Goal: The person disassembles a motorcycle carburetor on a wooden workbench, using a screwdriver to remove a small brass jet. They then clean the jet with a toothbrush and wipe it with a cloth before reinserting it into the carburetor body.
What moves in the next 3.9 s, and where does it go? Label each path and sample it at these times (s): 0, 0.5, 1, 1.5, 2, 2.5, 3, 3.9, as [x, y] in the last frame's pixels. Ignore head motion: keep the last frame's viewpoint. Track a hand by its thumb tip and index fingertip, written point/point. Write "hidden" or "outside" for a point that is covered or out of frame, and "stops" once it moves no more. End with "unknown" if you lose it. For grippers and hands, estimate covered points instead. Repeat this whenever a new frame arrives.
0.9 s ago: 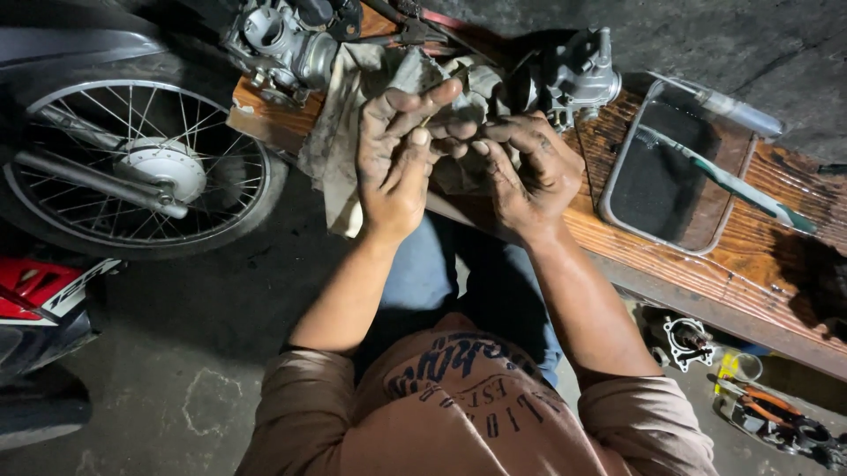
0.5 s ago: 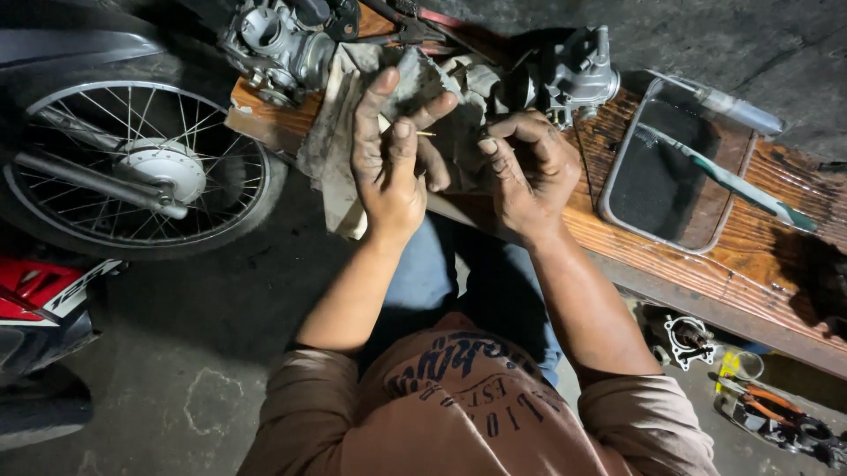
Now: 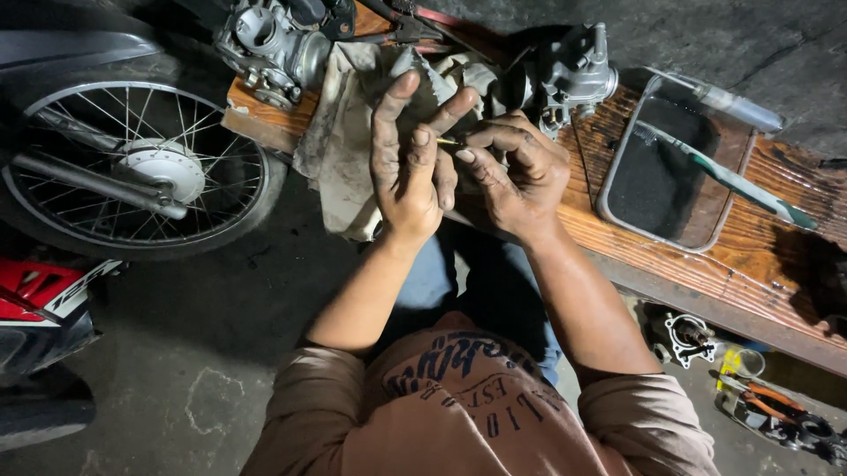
small thin brass jet needle: [447, 141] [452, 143] [461, 143] [473, 142] [477, 134] [518, 138] [560, 138] hidden
left hand: [419, 134]/[420, 89] [425, 133]/[430, 91] [446, 138]/[452, 95] [459, 140]/[452, 128] [474, 146]/[465, 124] [512, 146]/[509, 130] [547, 168]/[551, 137] [537, 178]/[547, 171]
right hand: [463, 149]/[471, 142] [462, 152]/[470, 143] [468, 148]/[471, 140] [474, 147]/[489, 140] [489, 138]/[488, 127] [533, 132]/[532, 137] [589, 150]/[582, 131] [581, 173]/[588, 133]

